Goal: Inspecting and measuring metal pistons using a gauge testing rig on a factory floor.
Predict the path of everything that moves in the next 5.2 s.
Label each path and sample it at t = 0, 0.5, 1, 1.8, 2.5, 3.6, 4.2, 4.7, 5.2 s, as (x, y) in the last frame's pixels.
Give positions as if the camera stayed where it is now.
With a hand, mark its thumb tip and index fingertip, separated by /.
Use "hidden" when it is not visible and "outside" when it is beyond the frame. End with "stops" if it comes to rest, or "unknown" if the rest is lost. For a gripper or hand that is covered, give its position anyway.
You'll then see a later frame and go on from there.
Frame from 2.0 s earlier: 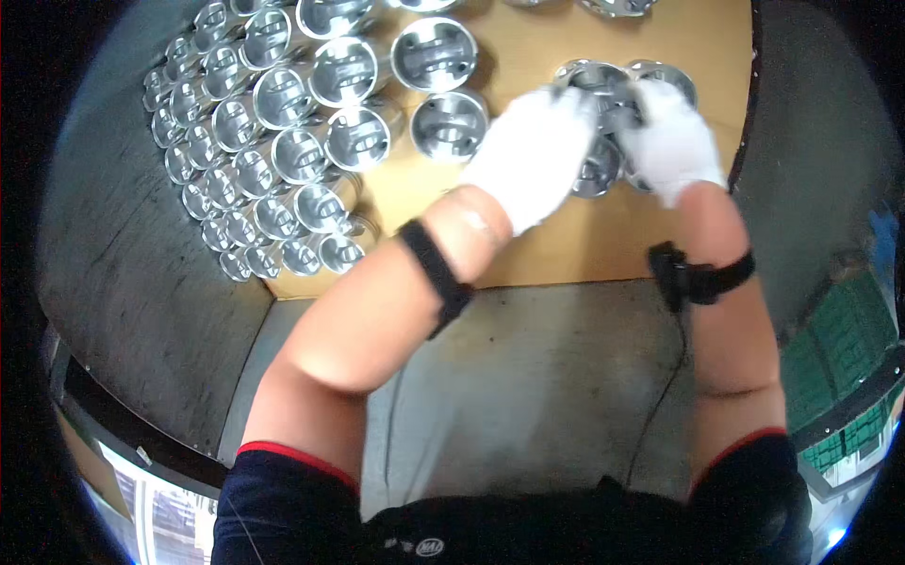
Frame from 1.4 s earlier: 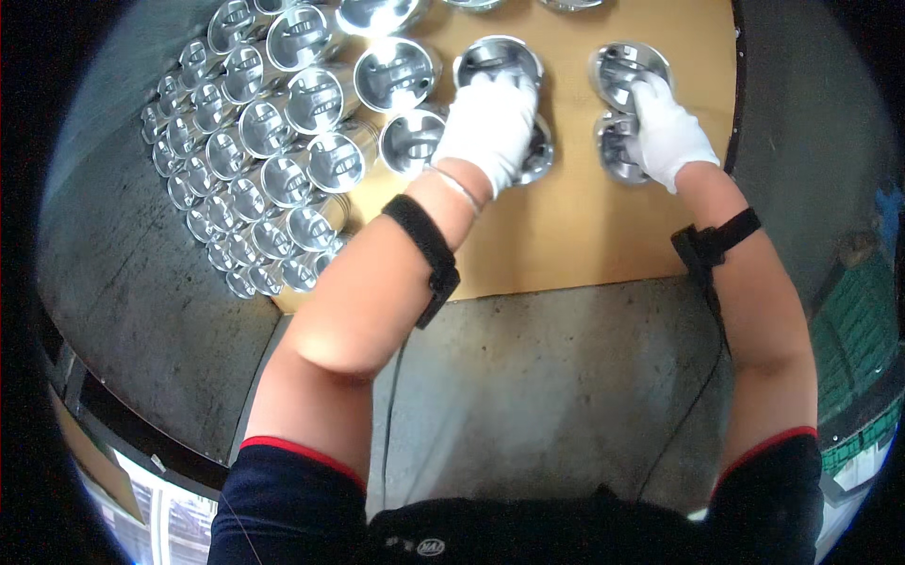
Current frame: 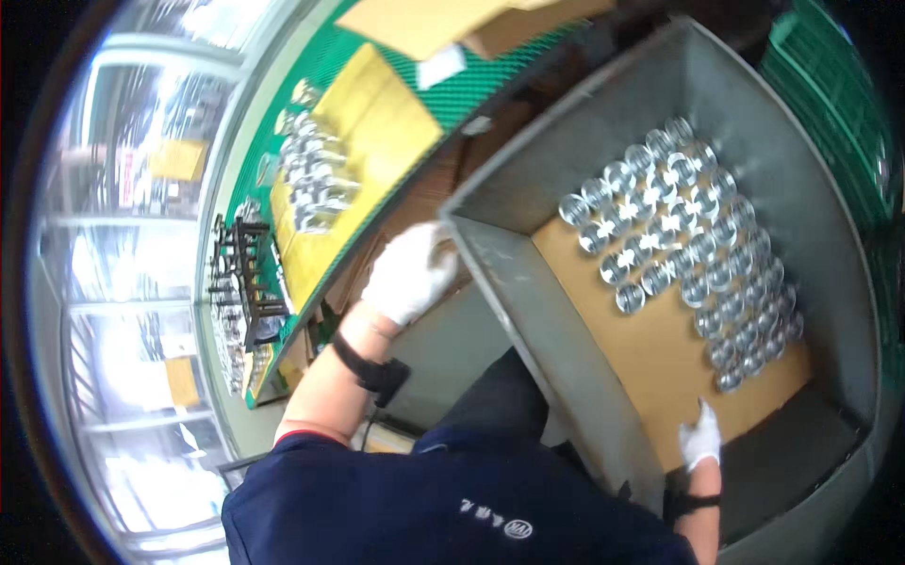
bunch of four silver pistons: (320, 201) (302, 188) (296, 217) (293, 251) (596, 365) (660, 337) (656, 326) stops
bunch of four silver pistons: (307, 148) (307, 148) (316, 150) (334, 183) (712, 483) (695, 414) stops
left hand: (449, 255)/(445, 223) (338, 192)/(325, 175) (326, 225)/(319, 202) (310, 273)/(302, 242) (559, 385)/(589, 313) (645, 329)/(665, 315) (645, 309)/(651, 305) (687, 387)/(697, 381) (680, 409)/(693, 408)
right hand: (684, 427)/(703, 397) (360, 165)/(358, 138) (306, 168)/(300, 149) (328, 210)/(335, 177) (694, 489)/(719, 473) (673, 385)/(686, 367) (671, 339)/(667, 340) (686, 397)/(693, 389) (684, 439)/(700, 428)

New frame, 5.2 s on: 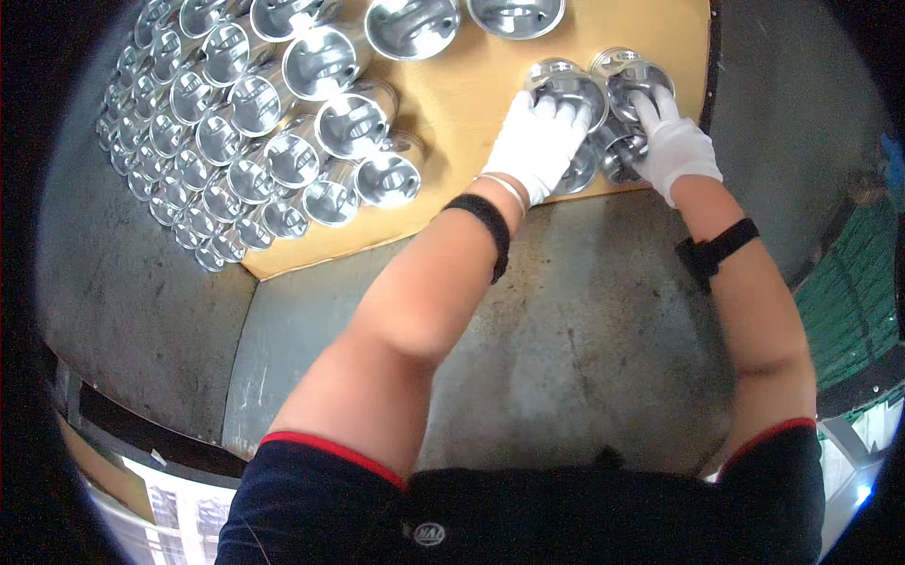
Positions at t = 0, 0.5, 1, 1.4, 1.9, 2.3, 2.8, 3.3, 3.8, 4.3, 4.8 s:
bunch of four silver pistons: (600, 120) (522, 127) (491, 115) (494, 110) (482, 126) (482, 126) hidden hidden hidden hidden hidden
silver metal piston: hidden hidden hidden hidden hidden hidden hidden (392, 521) (394, 510) (357, 542) (342, 536)
left hand: (566, 137)/(584, 104) (448, 146)/(449, 107) (471, 146)/(469, 105) (469, 197)/(474, 158) (344, 522)/(310, 504) outside outside (393, 509)/(393, 512) (387, 501)/(392, 498) (364, 540)/(356, 533) (348, 521)/(333, 527)
right hand: (641, 152)/(641, 104) (610, 144)/(609, 108) (546, 103)/(549, 85) (566, 132)/(534, 76) (651, 445)/(676, 384) outside (346, 527)/(329, 514) (316, 522)/(309, 518) (326, 527)/(321, 525) (358, 530)/(333, 527) (344, 524)/(326, 526)

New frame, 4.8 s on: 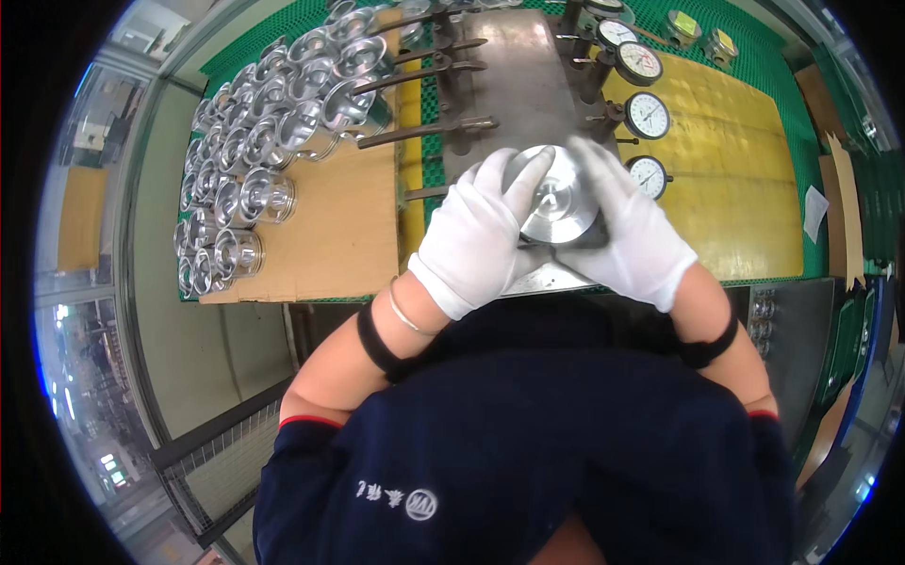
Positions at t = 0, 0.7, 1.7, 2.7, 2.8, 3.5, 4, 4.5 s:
silver metal piston: (552, 195) (556, 168) (728, 110) hidden hidden hidden hidden hidden
silver metal piston: (264, 196) (264, 196) hidden (266, 195) (274, 190) (320, 233) (429, 241) (555, 201)
silver metal piston: hidden hidden hidden (227, 239) (236, 232) (267, 243) (296, 231) (296, 231)
silver metal piston: hidden hidden hidden (230, 204) (236, 197) (291, 188) (332, 184) (332, 184)
left hand: (545, 248)/(545, 152) (548, 218)/(546, 123) (462, 261)/(472, 223) (261, 191)/(231, 196) (269, 174)/(242, 183) (301, 221)/(293, 200) (393, 240)/(393, 172) (538, 255)/(545, 153)
right hand: (566, 242)/(573, 144) (571, 264)/(583, 202) (730, 128)/(728, 110) (734, 171)/(731, 161) (745, 203)/(744, 191) (747, 201)/(745, 185) (565, 272)/(555, 183) (559, 242)/(555, 152)

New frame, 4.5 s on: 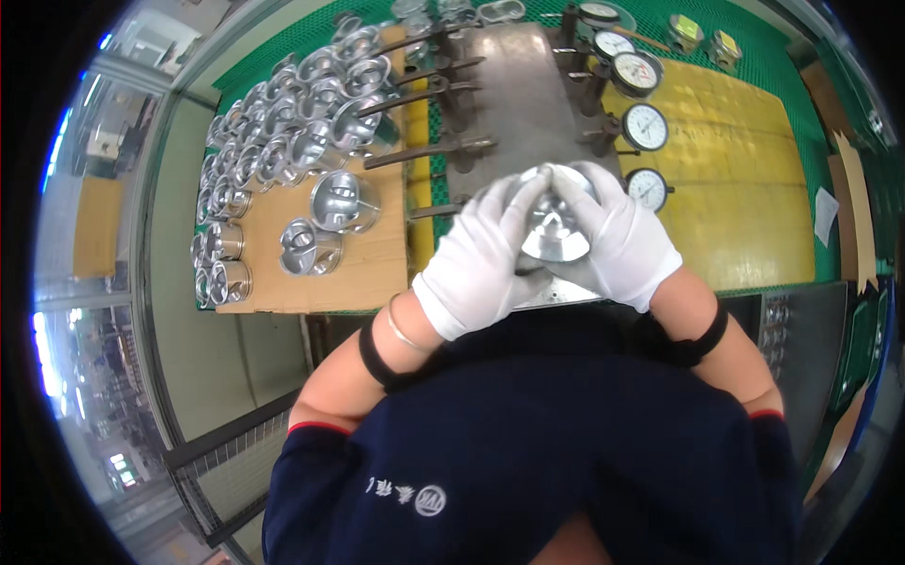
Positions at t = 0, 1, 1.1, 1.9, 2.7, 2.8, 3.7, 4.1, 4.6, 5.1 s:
silver metal piston: (553, 219) (551, 187) (552, 185) (686, 106) (679, 85) stops
silver metal piston: (308, 247) (308, 247) (308, 247) (305, 249) (542, 234) (544, 236) (549, 189) (547, 187) (647, 222) (720, 112)
left hand: (540, 271)/(543, 173) (559, 228)/(542, 139) (558, 226)/(543, 138) (322, 260)/(299, 254) (493, 291)/(494, 274) (501, 271)/(496, 224) (554, 233)/(539, 142) (555, 232)/(536, 140) (518, 225)/(516, 142) (345, 242)/(328, 219)
right hand: (561, 257)/(554, 171) (574, 277)/(587, 218) (575, 277)/(588, 218) (689, 104)/(685, 105) (550, 286)/(553, 156) (551, 272)/(540, 161) (574, 277)/(583, 216) (572, 277)/(583, 212) (678, 206)/(655, 169) (721, 109)/(718, 112)

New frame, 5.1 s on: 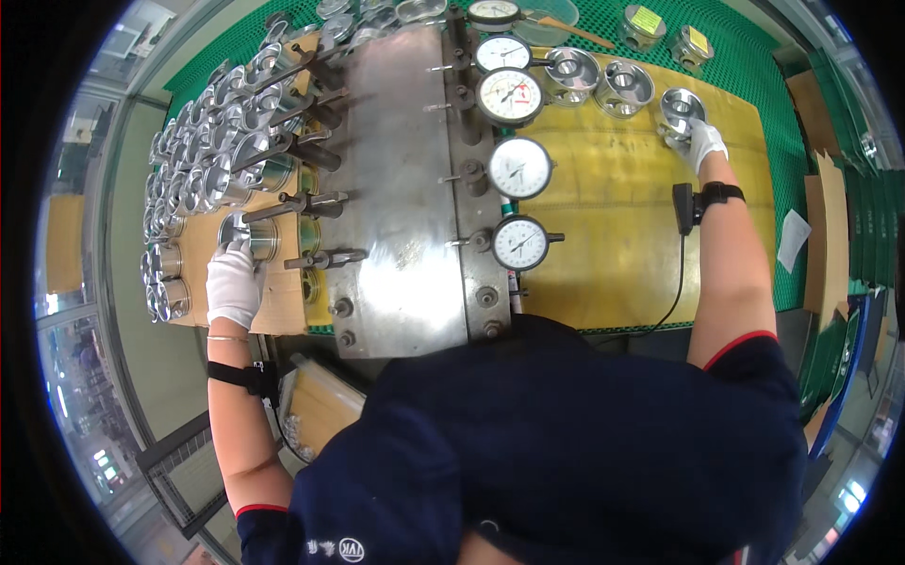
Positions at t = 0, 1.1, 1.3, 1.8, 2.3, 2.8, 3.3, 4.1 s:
silver metal piston: (682, 117) (672, 100) (672, 100) (672, 100) (672, 100) (672, 100) (672, 100) hidden
silver metal piston: (246, 237) (393, 279) (405, 264) (407, 238) (443, 289) (720, 152) (708, 106) hidden
left hand: (260, 265)/(244, 243) (404, 319)/(376, 239) (418, 299)/(384, 219) (417, 277)/(386, 193) (401, 307)/(411, 230) (317, 367)/(327, 342) (331, 426)/(332, 413) (363, 490)/(367, 490)
right hand: (681, 115)/(678, 117) (418, 309)/(377, 225) (460, 326)/(465, 246) (442, 330)/(464, 255) (462, 344)/(484, 251) (723, 150)/(722, 150) (721, 159)/(719, 156) (377, 317)/(374, 305)

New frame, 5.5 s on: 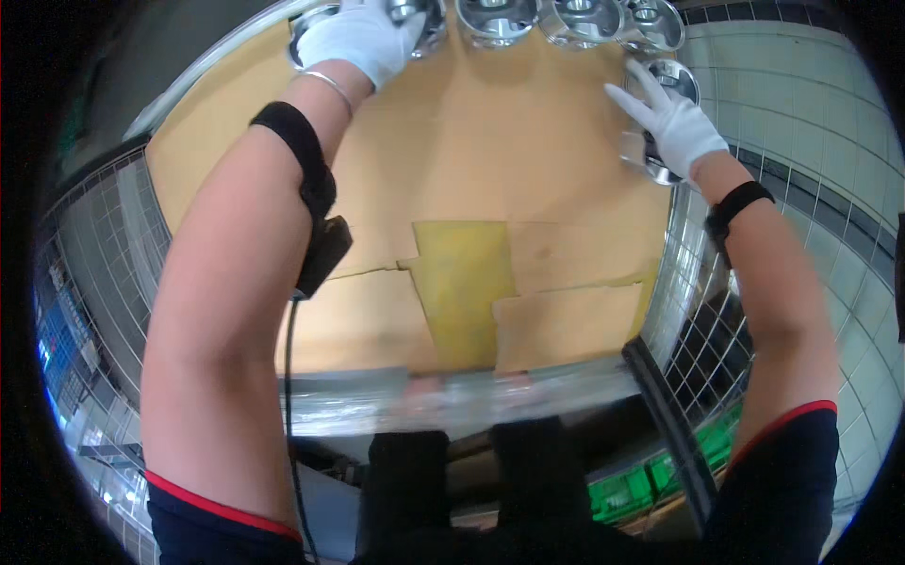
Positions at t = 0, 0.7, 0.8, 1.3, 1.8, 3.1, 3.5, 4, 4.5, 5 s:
bunch of three silver pistons: (403, 24) (414, 52) (438, 65) (461, 71) (463, 93) outside outside outside outside outside
bunch of four silver pistons: (641, 71) (614, 60) (624, 61) (637, 86) (630, 93) outside outside outside outside outside
left hand: (410, 23)/outside (413, 51)/outside (437, 69)/(428, 4) (472, 84)/(472, 20) (462, 118)/(472, 68) (332, 551)/(314, 511) outside outside outside outside
right hand: (672, 131)/(613, 91) (575, 77)/(581, 46) (578, 78)/(581, 61) (596, 93)/(590, 62) (619, 118)/(595, 74) outside/(565, 558) outside outside outside outside

